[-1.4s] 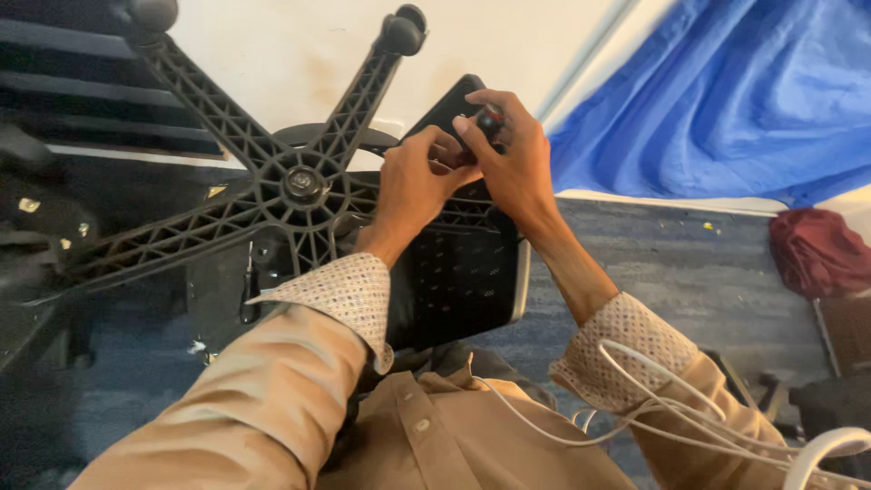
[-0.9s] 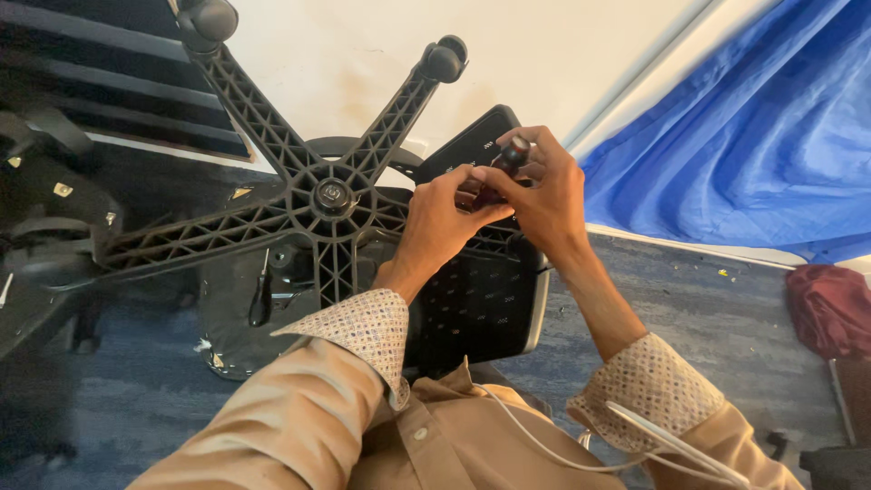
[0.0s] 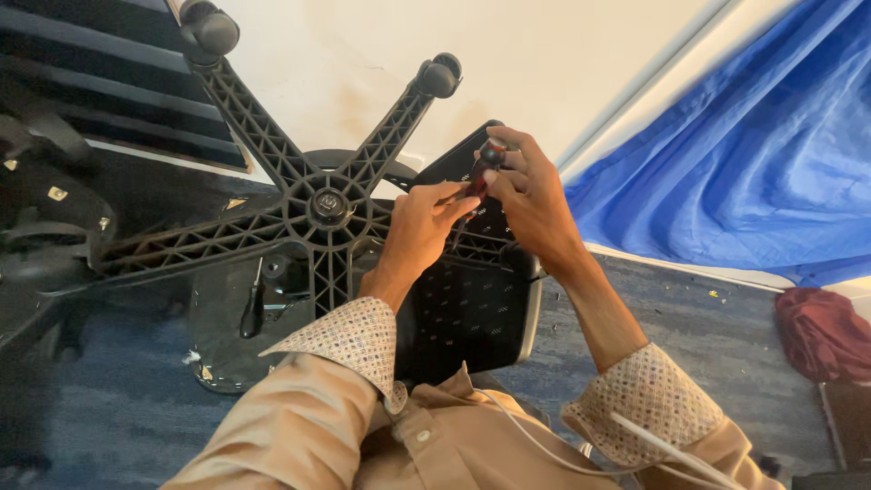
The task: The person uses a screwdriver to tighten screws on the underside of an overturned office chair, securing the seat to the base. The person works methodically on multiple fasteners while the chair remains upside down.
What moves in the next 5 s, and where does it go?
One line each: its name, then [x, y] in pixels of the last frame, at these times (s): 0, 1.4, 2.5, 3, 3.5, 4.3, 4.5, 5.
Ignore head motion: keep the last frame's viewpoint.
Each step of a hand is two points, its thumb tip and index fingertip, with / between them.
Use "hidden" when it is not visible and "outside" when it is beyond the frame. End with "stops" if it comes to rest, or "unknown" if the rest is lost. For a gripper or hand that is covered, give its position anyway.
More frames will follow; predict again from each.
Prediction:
red and black screwdriver: [480, 176] [495, 184] [483, 183] [495, 179] [492, 179] [490, 176] [494, 177] [499, 187]
left hand: [481, 199]/[477, 182] [503, 218]/[483, 199] [503, 205]/[482, 196] [512, 199]/[503, 197] [505, 206]/[481, 202] [497, 205]/[476, 189] [497, 201]/[487, 176] [492, 213]/[492, 190]
right hand: [487, 173]/[491, 130] [485, 169]/[505, 152] [477, 183]/[500, 149] [494, 175]/[495, 137] [490, 168]/[497, 137] [477, 170]/[515, 157] [482, 159]/[499, 132] [492, 163]/[507, 151]

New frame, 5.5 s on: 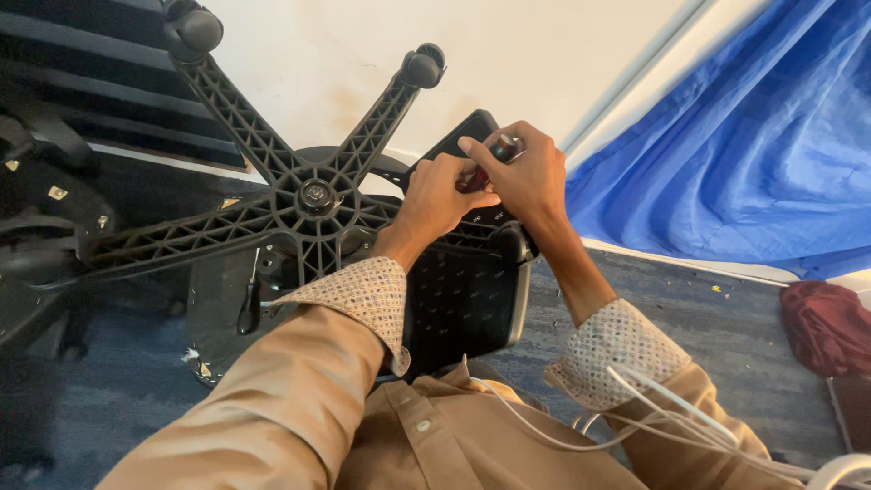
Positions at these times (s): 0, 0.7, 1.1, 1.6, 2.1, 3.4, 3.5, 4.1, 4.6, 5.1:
red and black screwdriver: [485, 170] [481, 163] [485, 171] [474, 167] [478, 171] [467, 170] [467, 172] [478, 179] [472, 178] [468, 177]
black caster wheel: [512, 242] [512, 242] [512, 242] [512, 242] [512, 242] [512, 242] [512, 242] [512, 242] [525, 217] [517, 229]
left hand: [497, 196]/[484, 183] [481, 187]/[484, 166] [478, 200]/[475, 180] [483, 204]/[461, 188] [475, 208]/[463, 194] [435, 244]/[429, 201] [434, 243]/[428, 202] [476, 206]/[476, 183] [473, 205]/[469, 183] [469, 202]/[462, 180]
right hand: [470, 149]/[493, 152] [481, 149]/[482, 123] [471, 147]/[506, 145] [461, 155]/[501, 137] [463, 164]/[481, 136] [458, 183]/[465, 143] [456, 180]/[465, 141] [485, 209]/[512, 164] [521, 241]/[517, 200] [523, 260]/[531, 220]

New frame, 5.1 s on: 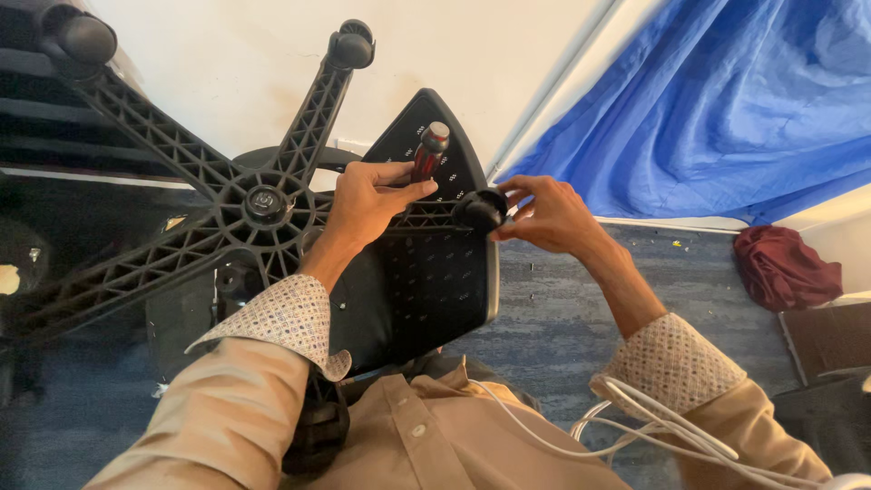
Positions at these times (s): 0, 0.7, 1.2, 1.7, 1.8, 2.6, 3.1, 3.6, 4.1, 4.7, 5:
red and black screwdriver: [426, 161] [426, 159] [419, 154] [424, 155] [424, 156] [422, 155] [418, 157] [420, 157] [452, 170] [449, 178] [447, 175]
black caster wheel: [482, 210] [476, 211] [483, 204] [485, 213] [484, 208] [467, 202] [472, 209] [484, 228] stops
left hand: [430, 187]/[421, 165] [430, 186]/[423, 167] [430, 178]/[418, 142] [436, 176]/[427, 163] [437, 177]/[430, 162] [434, 175]/[423, 161] [431, 176]/[425, 165] [431, 179]/[426, 164] [454, 196]/[442, 161] [462, 205]/[445, 173] [453, 196]/[448, 160]
right hand: [493, 239]/[496, 197] [471, 218]/[494, 190] [494, 216]/[469, 184] [493, 241]/[489, 193] [494, 229]/[473, 187] [455, 226]/[479, 182] [463, 177]/[491, 187] [506, 192]/[519, 228] [443, 141]/[448, 142] [447, 163]/[467, 155] [449, 162]/[441, 141]

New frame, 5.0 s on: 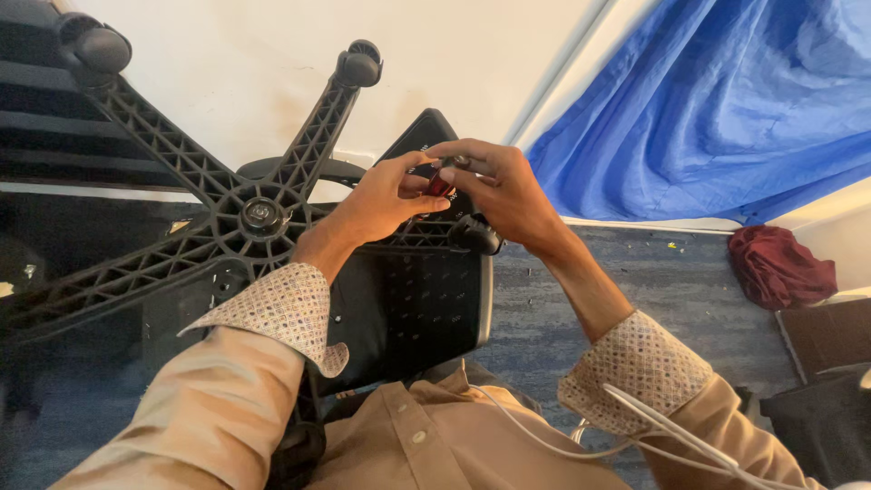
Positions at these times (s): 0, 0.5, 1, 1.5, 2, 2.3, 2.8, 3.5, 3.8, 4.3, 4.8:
red and black screwdriver: [441, 184] [443, 176] [440, 180] [443, 176] [444, 175] [437, 170] [438, 168] [436, 166] [434, 163] [433, 162] [436, 169]
left hand: [448, 204]/[442, 169] [449, 199]/[448, 191] [445, 205]/[438, 194] [442, 201]/[433, 184] [447, 199]/[434, 182] [443, 198]/[435, 171] [438, 187]/[437, 174] [436, 200]/[421, 175] [438, 189]/[433, 170] [431, 186]/[422, 176] [443, 193]/[428, 179]
right hand: [443, 171]/[434, 151] [441, 164]/[440, 137] [424, 162]/[438, 148] [432, 159]/[455, 147] [433, 160]/[456, 151] [441, 164]/[453, 131] [439, 158]/[445, 125] [430, 158]/[456, 131] [426, 153]/[445, 121] [425, 153]/[451, 133] [422, 156]/[445, 145]

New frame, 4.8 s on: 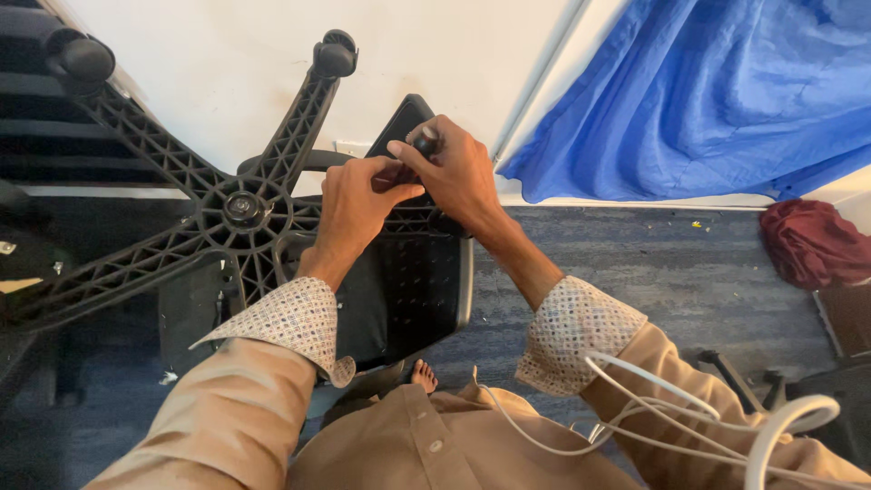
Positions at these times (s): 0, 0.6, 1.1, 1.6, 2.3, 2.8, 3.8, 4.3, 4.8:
left hand: [418, 187]/[405, 174] [419, 187]/[411, 173] [425, 194]/[415, 176] [428, 201]/[418, 174] [419, 197]/[415, 179] [419, 187]/[411, 171] [423, 183]/[416, 169] [414, 187]/[407, 171] [411, 186]/[403, 173]
right hand: [394, 151]/[419, 138] [402, 149]/[430, 134] [416, 156]/[458, 152] [411, 150]/[448, 148] [407, 154]/[443, 146] [407, 143]/[442, 132] [402, 149]/[432, 145] [399, 148]/[437, 131] [405, 149]/[440, 138]

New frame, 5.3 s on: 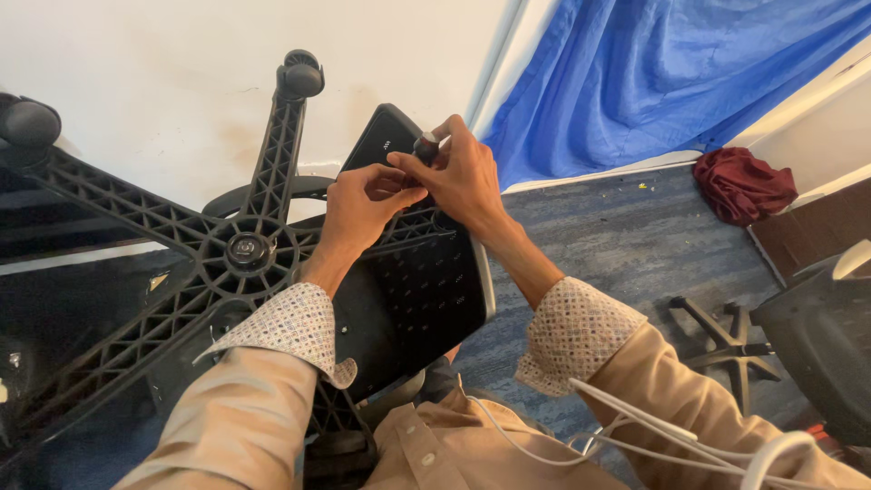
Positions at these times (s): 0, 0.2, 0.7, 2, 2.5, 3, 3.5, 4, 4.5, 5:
red and black screwdriver: [414, 169] [412, 167] [415, 166] [440, 128] [443, 138] [453, 119] [442, 133] [455, 161] [454, 173] [447, 173]
black five-legged chair base: [246, 250] [246, 250] [246, 250] [246, 250] [246, 250] [256, 243] [257, 237] [278, 213] [290, 195] [283, 215]
left hand: [418, 194]/[406, 185] [410, 184]/[414, 177] [413, 182]/[417, 170] [442, 143]/[438, 130] [399, 194]/[394, 185] [390, 207]/[374, 190] [395, 226]/[383, 209] [407, 267]/[404, 242] [412, 230]/[412, 218] [419, 238]/[405, 210]
right hand: [397, 162]/[431, 146] [399, 160]/[407, 124] [409, 155]/[417, 125] [440, 106]/[453, 71] [447, 112]/[460, 84] [462, 94]/[474, 69] [451, 105]/[459, 72] [463, 140]/[464, 105] [463, 157]/[463, 124] [451, 160]/[452, 129]

